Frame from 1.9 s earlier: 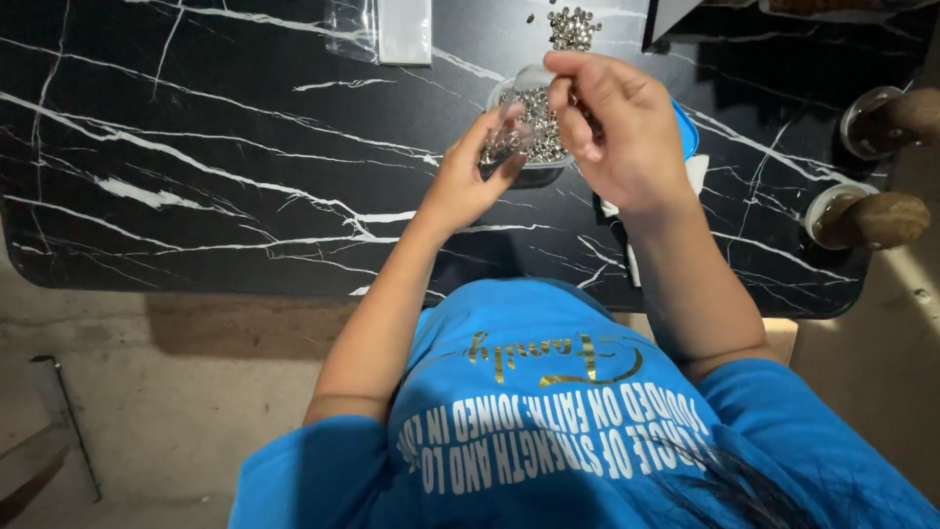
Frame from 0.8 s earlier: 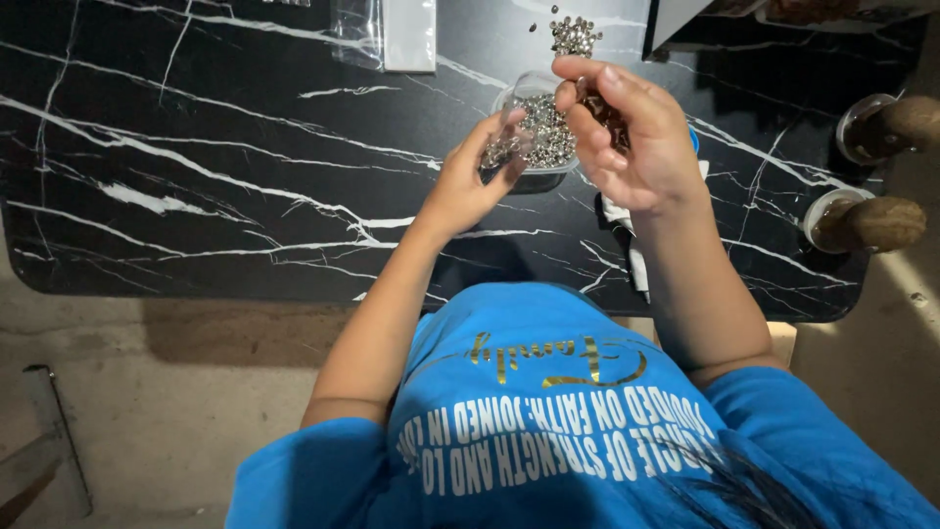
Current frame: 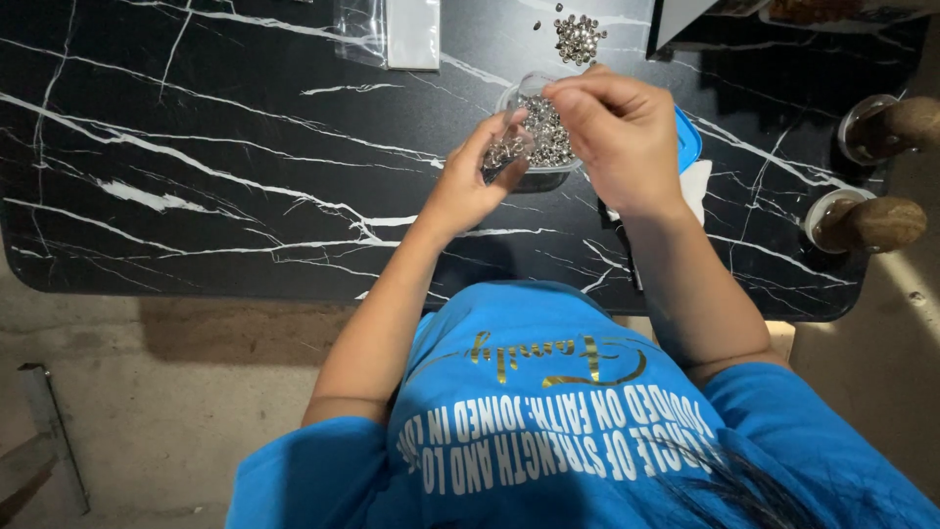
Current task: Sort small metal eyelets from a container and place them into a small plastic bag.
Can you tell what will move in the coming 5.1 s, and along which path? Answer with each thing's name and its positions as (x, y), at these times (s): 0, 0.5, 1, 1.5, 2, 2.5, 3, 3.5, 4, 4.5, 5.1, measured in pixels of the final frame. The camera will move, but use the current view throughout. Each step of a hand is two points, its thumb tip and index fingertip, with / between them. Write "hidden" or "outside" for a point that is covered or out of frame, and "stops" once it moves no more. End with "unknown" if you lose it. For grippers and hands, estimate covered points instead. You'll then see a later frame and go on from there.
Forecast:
handful of metal eyelets: (603, 112) (606, 109) (611, 114) (603, 120) (610, 136) (599, 118) (586, 98) (595, 129) (592, 131) (590, 132) (602, 125)
right hand: (566, 97)/(551, 93) (617, 85)/(579, 54) (630, 64)/(590, 83) (614, 81)/(577, 90) (604, 101)/(587, 96) (571, 95)/(555, 101) (558, 97)/(544, 90) (590, 97)/(570, 89) (550, 106)/(525, 87) (579, 89)/(572, 79) (601, 116)/(583, 83)

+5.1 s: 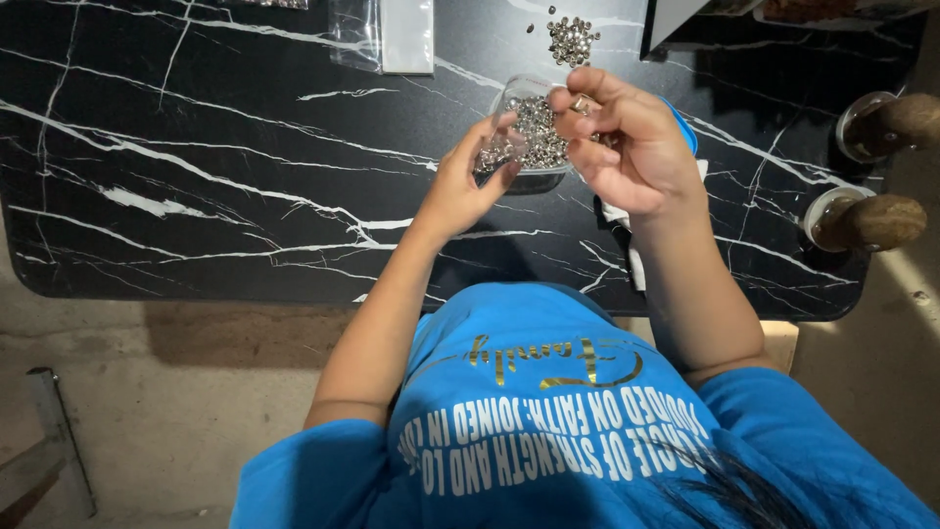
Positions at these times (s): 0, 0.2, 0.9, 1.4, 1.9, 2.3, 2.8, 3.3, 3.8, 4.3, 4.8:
small clear plastic bag of eyelets: (501, 143) (501, 144) (502, 141) (502, 142) (475, 134) (482, 137) (511, 146) stops
handful of metal eyelets: (598, 125) (603, 127) (589, 128) hidden hidden hidden hidden (626, 137) (617, 120) (607, 101) (609, 109)
left hand: (517, 170)/(513, 116) (516, 171)/(510, 117) (515, 170)/(514, 112) (519, 171)/(516, 114) (509, 163)/(494, 97) (503, 158)/(503, 109) (529, 180)/(520, 120) stops
right hand: (597, 115)/(577, 82) (596, 108)/(580, 81) (578, 87)/(563, 83) (573, 83)/(562, 72) (615, 75)/(599, 70) (602, 83)/(592, 70) (559, 113)/(540, 104) (609, 85)/(598, 63) (581, 85)/(566, 96) (623, 54)/(578, 53) (621, 69)/(595, 69)

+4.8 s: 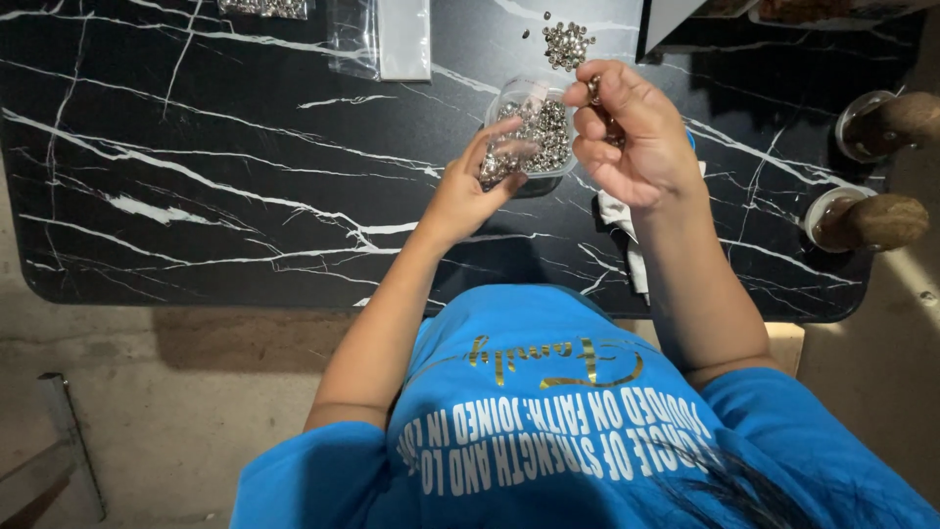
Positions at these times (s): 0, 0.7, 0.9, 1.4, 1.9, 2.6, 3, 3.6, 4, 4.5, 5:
handful of metal eyelets: (605, 113) (587, 116) (595, 125) (612, 147) (603, 113) (597, 121) (606, 107) (590, 126) (579, 140) (612, 108) hidden
right hand: (616, 73)/(591, 73) (538, 117)/(535, 109) (551, 107)/(538, 106) (594, 100)/(579, 91) (621, 83)/(577, 75) (608, 118)/(596, 106) (612, 104)/(592, 83) (570, 116)/(541, 104) (568, 99)/(547, 95) (622, 100)/(607, 86) (568, 124)/(545, 108)

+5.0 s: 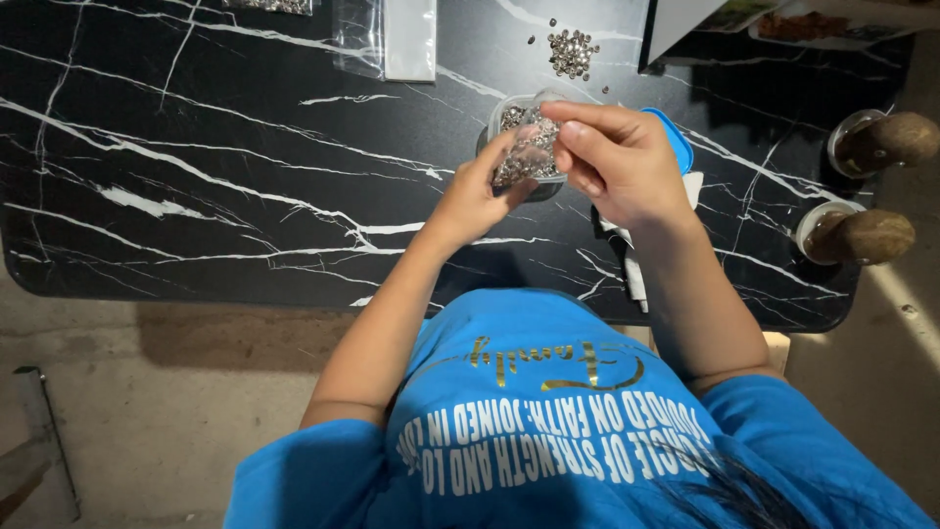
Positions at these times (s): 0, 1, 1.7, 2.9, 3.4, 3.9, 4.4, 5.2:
handful of metal eyelets: hidden hidden hidden (612, 76) (612, 94) (613, 120) stops
right hand: (573, 129)/(550, 113) (575, 61)/(563, 41) (603, 51)/(592, 39) (609, 43)/(589, 31) (568, 126)/(542, 99) (636, 55)/(597, 44) (603, 90)/(582, 70) (628, 88)/(595, 53)

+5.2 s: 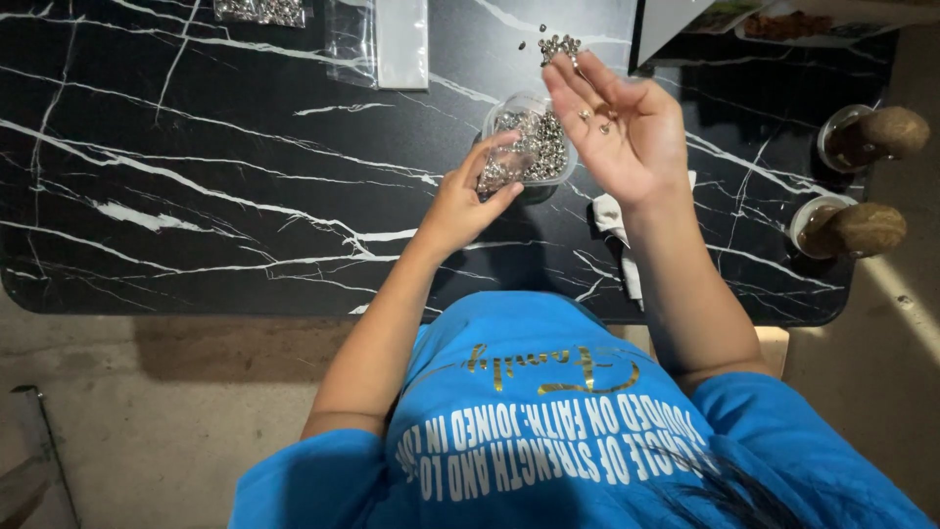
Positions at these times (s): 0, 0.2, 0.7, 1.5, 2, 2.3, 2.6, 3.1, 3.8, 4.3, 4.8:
handful of metal eyelets: (599, 118) (600, 120) (602, 117) hidden hidden (580, 104) (584, 108) (601, 107) (597, 125) hidden hidden
right hand: (616, 89)/(582, 55) (602, 120)/(582, 58) (607, 101)/(587, 73) (591, 117)/(586, 126) (539, 119)/(524, 113) (615, 66)/(564, 61) (599, 82)/(572, 64) (632, 104)/(603, 62) (602, 129)/(619, 101) (589, 107)/(611, 85) (594, 78)/(598, 66)

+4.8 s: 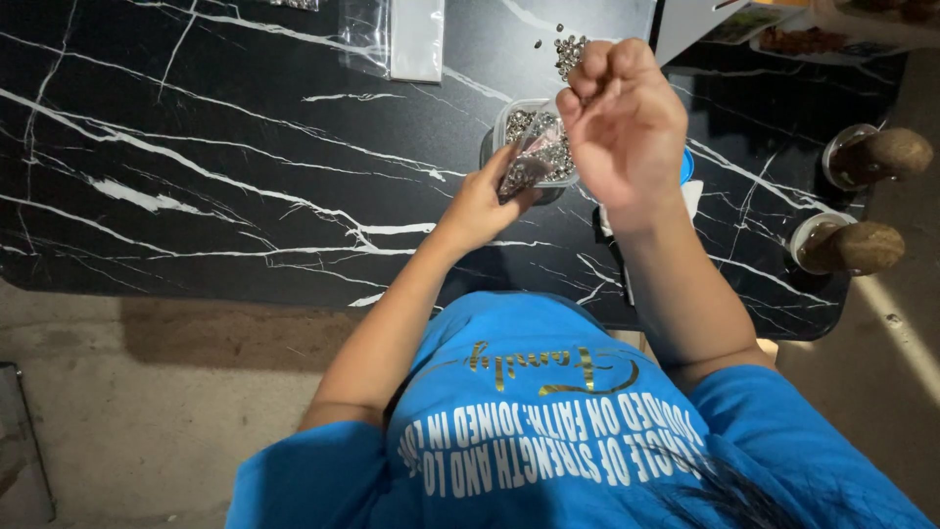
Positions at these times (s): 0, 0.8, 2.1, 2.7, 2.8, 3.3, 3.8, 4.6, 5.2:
small clear plastic bag of eyelets: (532, 159) (502, 160) (497, 150) (510, 138) (513, 137) (511, 137) (501, 135) (511, 133) (477, 140)
handful of metal eyelets: hidden hidden (574, 135) (597, 113) (599, 114) (596, 111) (582, 118) (576, 86) hidden
left hand: (536, 194)/(528, 143) (513, 192)/(499, 137) (511, 182)/(503, 128) (520, 162)/(507, 112) (521, 162)/(510, 112) (521, 164)/(509, 114) (514, 161)/(501, 109) (523, 160)/(513, 106) (496, 164)/(487, 117)
right hand: (616, 81)/(622, 69) (608, 42)/outside (572, 93)/(565, 110) (595, 85)/(587, 86) (596, 90)/(587, 87) (608, 75)/(574, 77) (580, 80)/(566, 78) (554, 85)/(533, 81) (554, 91)/(540, 103)

